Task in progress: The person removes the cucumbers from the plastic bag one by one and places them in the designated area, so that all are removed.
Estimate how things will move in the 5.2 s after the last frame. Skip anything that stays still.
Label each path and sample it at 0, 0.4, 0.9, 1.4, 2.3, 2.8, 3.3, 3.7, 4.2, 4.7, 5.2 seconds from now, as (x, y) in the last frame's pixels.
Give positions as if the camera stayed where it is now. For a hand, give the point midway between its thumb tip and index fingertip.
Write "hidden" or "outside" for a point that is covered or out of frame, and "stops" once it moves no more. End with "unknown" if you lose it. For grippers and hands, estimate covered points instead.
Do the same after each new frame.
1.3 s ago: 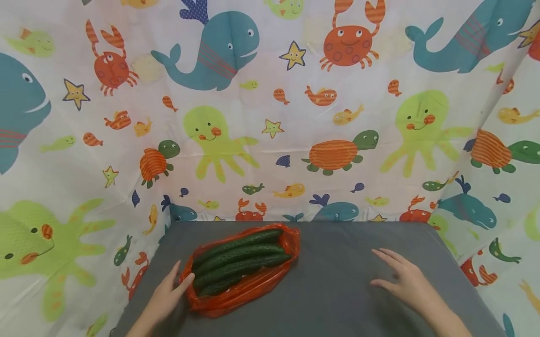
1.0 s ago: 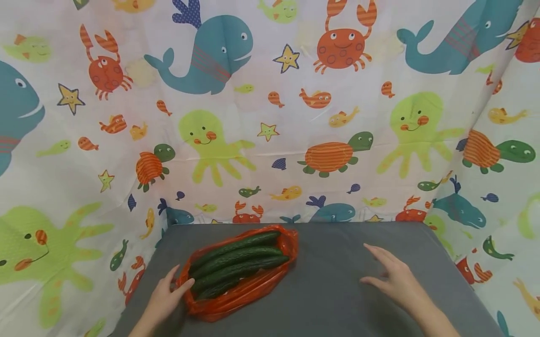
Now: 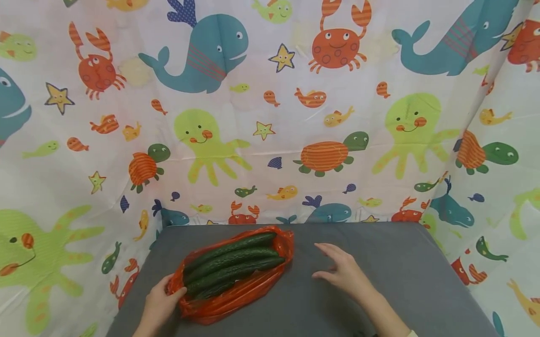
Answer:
slender green cucumber: (235, 271) (235, 271) (235, 271) (235, 271) (235, 271) (235, 271) (235, 270) (235, 269) (235, 267) (234, 262) (238, 256)
right hand: (315, 258) (303, 256) (287, 255) (275, 251) (249, 255) (242, 261) (243, 267) (243, 268) (244, 263) (245, 257) (248, 250)

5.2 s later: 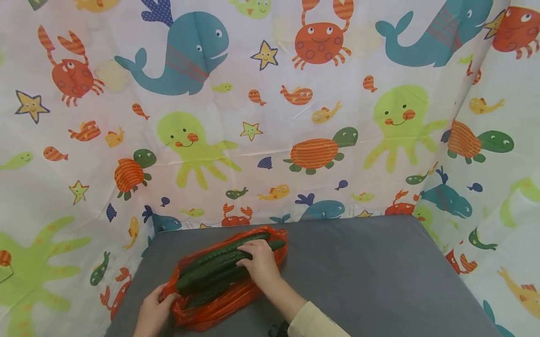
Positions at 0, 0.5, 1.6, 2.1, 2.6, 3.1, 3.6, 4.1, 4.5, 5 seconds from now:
slender green cucumber: (229, 260) (239, 258) (263, 250) (276, 246) (288, 243) (300, 239) (308, 236) (319, 233) (327, 231) (336, 228)
right hand: (240, 253) (252, 248) (275, 247) (287, 243) (297, 241) (306, 237) (313, 234) (325, 232) (333, 230) (342, 227)

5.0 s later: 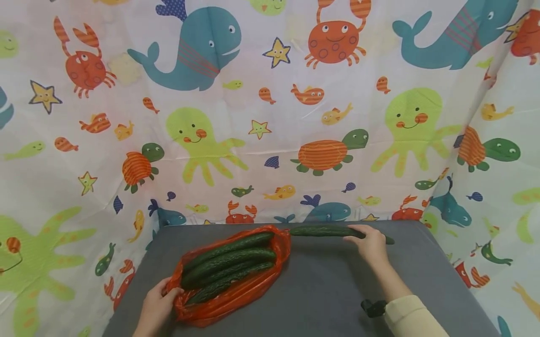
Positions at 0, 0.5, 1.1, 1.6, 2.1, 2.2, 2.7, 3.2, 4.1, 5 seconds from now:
slender green cucumber: (342, 231) (349, 233) stops
right hand: (348, 230) (353, 232) (354, 236) (353, 236) (352, 237) (352, 236) (351, 233) (346, 228) (335, 220) (323, 222)

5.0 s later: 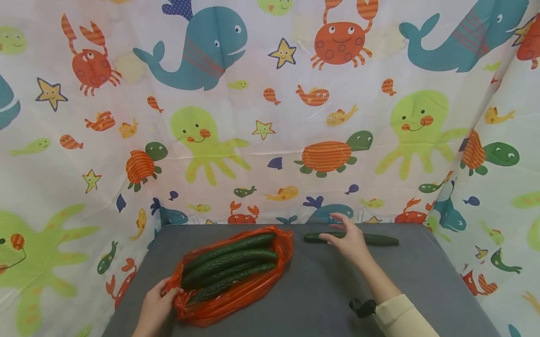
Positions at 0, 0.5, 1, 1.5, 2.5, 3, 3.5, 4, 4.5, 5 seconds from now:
right hand: (326, 223) (318, 223) (305, 224) (293, 226) (263, 235) (249, 247) (246, 244) (245, 250) (246, 258) (245, 259)

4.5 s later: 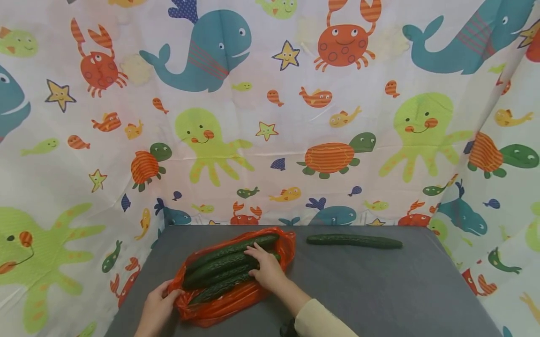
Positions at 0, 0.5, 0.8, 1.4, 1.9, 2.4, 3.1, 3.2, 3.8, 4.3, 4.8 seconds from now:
curved green cucumber: (231, 261) (232, 263) (232, 265) (232, 267) (233, 268) (235, 260) (240, 250) (241, 249) (254, 248) (269, 245) (288, 242)
right hand: (249, 258) (248, 259) (246, 261) (244, 262) (244, 262) (247, 254) (251, 246) (251, 246) (264, 245) (283, 242) (300, 240)

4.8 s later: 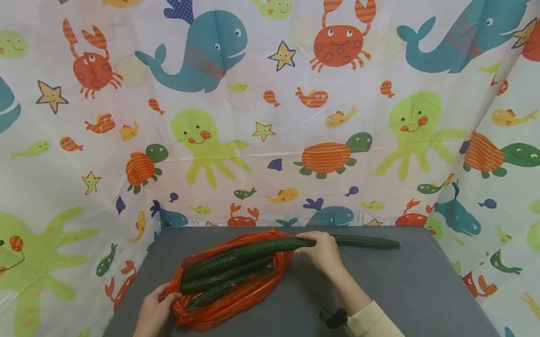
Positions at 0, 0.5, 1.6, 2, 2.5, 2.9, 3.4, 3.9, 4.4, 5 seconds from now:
curved green cucumber: (285, 243) (305, 239) (345, 240) (353, 242) (355, 245) stops
right hand: (298, 241) (314, 237) (352, 239) (358, 242) (362, 245) (360, 246) (360, 247) (361, 245) (350, 236) (331, 230)

